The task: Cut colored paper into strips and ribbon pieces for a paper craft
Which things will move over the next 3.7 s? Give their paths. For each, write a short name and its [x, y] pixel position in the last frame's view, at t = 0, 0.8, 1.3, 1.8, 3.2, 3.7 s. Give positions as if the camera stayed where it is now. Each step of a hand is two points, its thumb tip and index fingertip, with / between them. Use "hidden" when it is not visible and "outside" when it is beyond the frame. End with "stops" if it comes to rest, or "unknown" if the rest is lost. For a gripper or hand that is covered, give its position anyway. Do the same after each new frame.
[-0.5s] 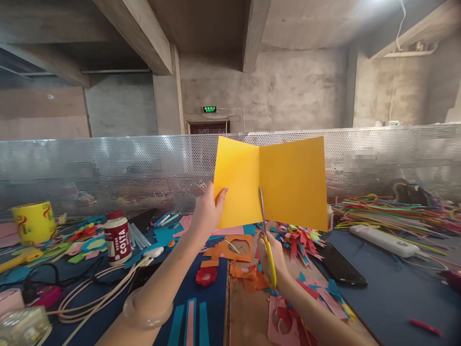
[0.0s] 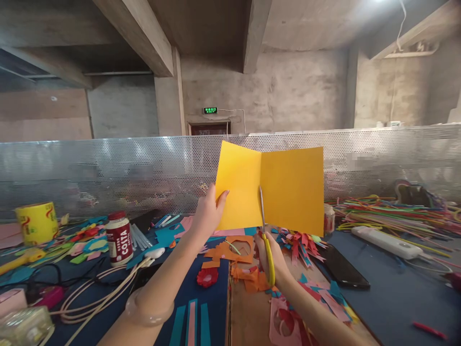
yellow paper sheet: [270, 189] [279, 195] [281, 194] [277, 193] hidden [282, 186]
yellow-handled scissors: [267, 241] [273, 242] [275, 241] [272, 239] [275, 245] [277, 240]
left hand: [228, 193]/[224, 189] [235, 199]/[232, 192] stops
right hand: [258, 237]/[260, 245] [265, 235]/[259, 237] [265, 236]/[262, 239] stops

